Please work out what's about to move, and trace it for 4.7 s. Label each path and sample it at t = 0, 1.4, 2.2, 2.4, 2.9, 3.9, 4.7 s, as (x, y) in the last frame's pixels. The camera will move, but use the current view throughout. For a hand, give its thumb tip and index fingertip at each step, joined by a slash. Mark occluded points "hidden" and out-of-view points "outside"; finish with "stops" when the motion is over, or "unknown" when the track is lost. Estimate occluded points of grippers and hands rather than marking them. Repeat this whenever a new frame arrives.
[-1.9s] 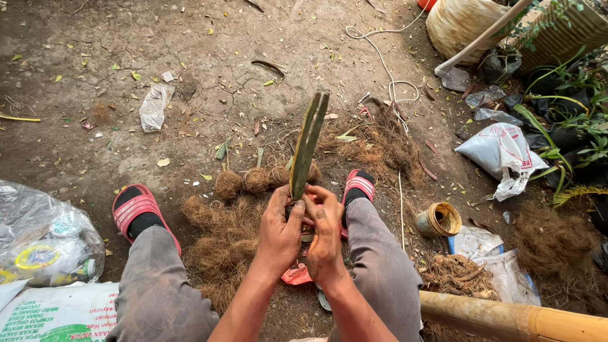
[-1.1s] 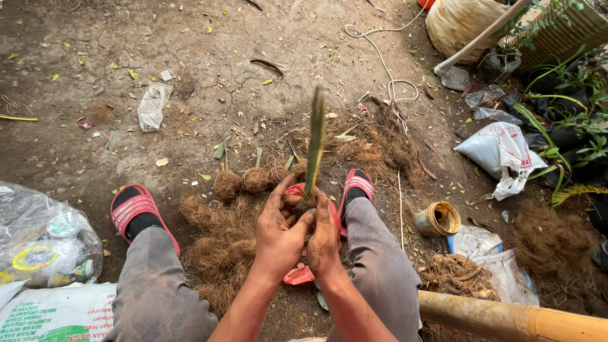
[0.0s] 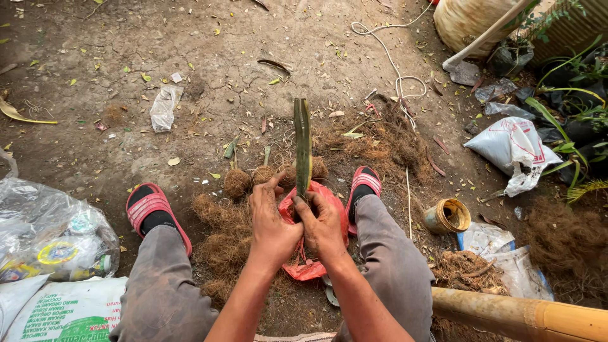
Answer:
snake plant leaf cutting with soil ball: (303, 160) (291, 170) (299, 170) (300, 172) (289, 171) (297, 160) (293, 182)
left hand: (300, 211)/(282, 172) (294, 194)/(291, 194) (296, 194)/(289, 186) (300, 196)/(290, 187) (295, 194)/(290, 190) (287, 198)/(293, 189) (305, 218)/(307, 218)
right hand: (294, 198)/(291, 196) (305, 200)/(296, 197) (290, 203)/(283, 204) (291, 202)/(281, 208) (310, 199)/(287, 193) (290, 223)/(290, 213) (298, 240)/(298, 243)

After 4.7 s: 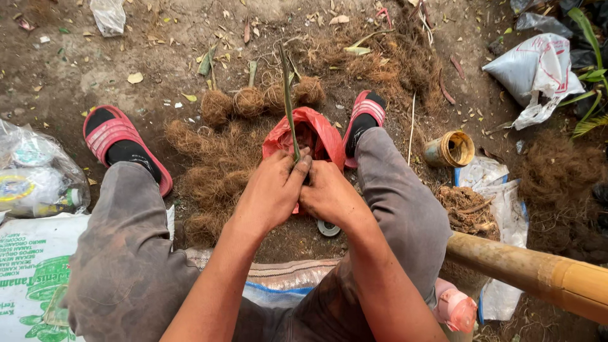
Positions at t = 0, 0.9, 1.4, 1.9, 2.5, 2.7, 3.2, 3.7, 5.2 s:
snake plant leaf cutting with soil ball: (290, 114) (283, 130) (287, 131) (288, 118) (277, 122) (293, 124) (328, 117) (332, 102) (307, 88)
left hand: (304, 163)/(305, 161) (306, 157)/(305, 149) (305, 157)/(305, 156) (299, 147)/(286, 129) (275, 146)/(288, 130) (282, 150)/(281, 126) (276, 144)/(254, 106) (274, 143)/(289, 124) (283, 140)/(298, 137)
right hand: (293, 186)/(293, 189) (294, 176)/(293, 170) (290, 178)/(293, 172) (291, 165)/(302, 121) (293, 161)/(299, 125) (302, 152)/(291, 134) (300, 147)/(312, 169) (298, 164)/(308, 152) (304, 146)/(304, 163)

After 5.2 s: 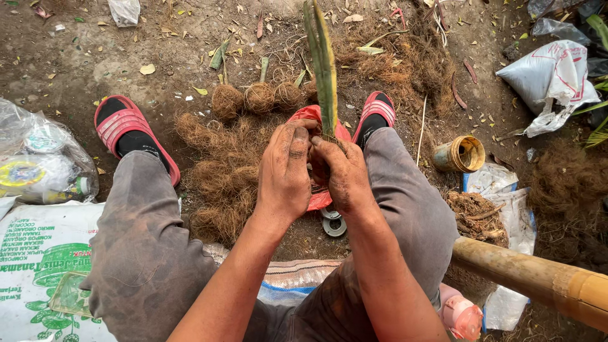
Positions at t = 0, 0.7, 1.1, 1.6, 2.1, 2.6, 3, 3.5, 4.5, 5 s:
snake plant leaf cutting with soil ball: (325, 81) (344, 81) (311, 83) (318, 82) (323, 81) (307, 78) (304, 75) (335, 76) (294, 77) (275, 80)
left hand: (300, 132)/(314, 129) (303, 132)/(318, 133) (304, 134)/(319, 136) (307, 134)/(322, 137) (307, 134)/(320, 135) (290, 129)/(308, 121) (284, 128)/(312, 122) (285, 127)/(311, 128) (307, 140)/(309, 126) (295, 130)/(309, 124)
right hand: (318, 140)/(317, 157) (331, 137)/(326, 152) (325, 155)/(306, 134) (333, 152)/(309, 134) (341, 152)/(314, 137) (320, 146)/(308, 122) (297, 154)/(298, 128) (298, 145)/(319, 152) (320, 145)/(307, 114) (306, 153)/(309, 121)

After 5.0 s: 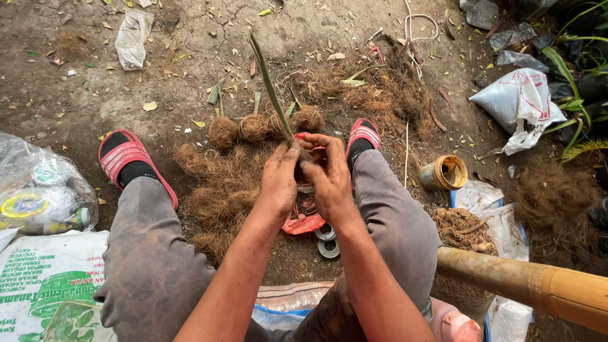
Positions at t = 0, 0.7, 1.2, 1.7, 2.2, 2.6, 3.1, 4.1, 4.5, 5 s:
snake plant leaf cutting with soil ball: (276, 105) (267, 100) (273, 108) (282, 110) (285, 110) (302, 118) (309, 109) (302, 111) (289, 108) (269, 104)
left hand: (295, 146)/(307, 140) (288, 136)/(296, 137) (293, 142)/(301, 144) (292, 139)/(296, 147) (297, 145)/(297, 150) (314, 155)/(305, 157) (303, 148)/(309, 141) (314, 151)/(312, 139) (305, 152)/(305, 136) (292, 153)/(293, 122)
right hand: (305, 162)/(306, 136) (300, 166)/(304, 143) (303, 166)/(306, 151) (289, 181)/(296, 143) (294, 176)/(302, 151) (289, 177)/(290, 155) (298, 170)/(302, 156) (300, 163)/(299, 154) (293, 174)/(300, 148) (324, 166)/(318, 131)

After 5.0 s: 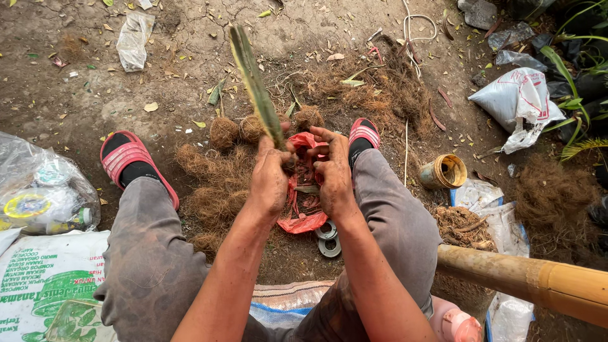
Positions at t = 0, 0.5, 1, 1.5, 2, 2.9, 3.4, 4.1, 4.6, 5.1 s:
snake plant leaf cutting with soil ball: (264, 105) (322, 108) (308, 104) (316, 108) (318, 108) (347, 130) (351, 128) (356, 129) (353, 125) (357, 115)
left hand: (287, 153)/(288, 123) (310, 159)/(312, 142) (301, 152)/(310, 161) (296, 160)/(312, 153) (293, 151)/(297, 129) (308, 157)/(299, 136) (309, 160)/(301, 135) (310, 150)/(314, 136) (313, 150)/(316, 138) (309, 147)/(308, 130)
right hand: (319, 166)/(313, 132) (335, 142)/(309, 138) (328, 145)/(305, 143) (329, 147)/(305, 144) (337, 142)/(308, 140) (325, 142)/(319, 137) (331, 143)/(320, 143) (341, 144)/(321, 150) (340, 141)/(323, 143) (333, 140)/(322, 134)

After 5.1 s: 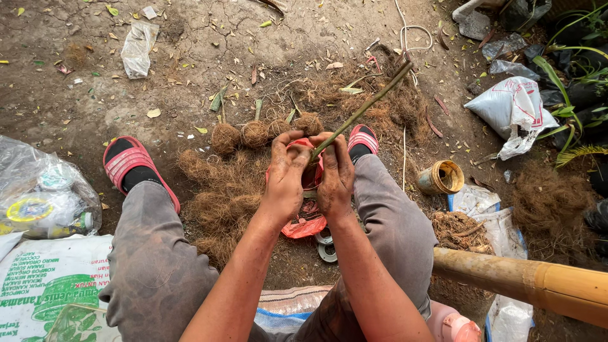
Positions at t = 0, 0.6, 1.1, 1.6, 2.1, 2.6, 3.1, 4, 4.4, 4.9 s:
snake plant leaf cutting with soil ball: (350, 122) (355, 124) (324, 115) (338, 121) (344, 116) (343, 112) (338, 108) (337, 110) (340, 115) (335, 112)
left hand: (304, 153)/(302, 137) (325, 169)/(319, 142) (320, 165)/(322, 160) (315, 161)/(307, 150) (308, 161)/(315, 155) (308, 160)/(317, 153) (311, 159)/(322, 158) (304, 158)/(319, 152) (303, 155)/(319, 160) (296, 154)/(316, 153)
right hand: (327, 146)/(316, 140) (337, 147)/(329, 146) (314, 158)/(318, 156) (320, 156)/(325, 157) (322, 152)/(327, 154) (322, 151)/(327, 154) (329, 148)/(328, 150) (326, 147)/(325, 152) (331, 146)/(328, 149) (323, 147)/(318, 152)

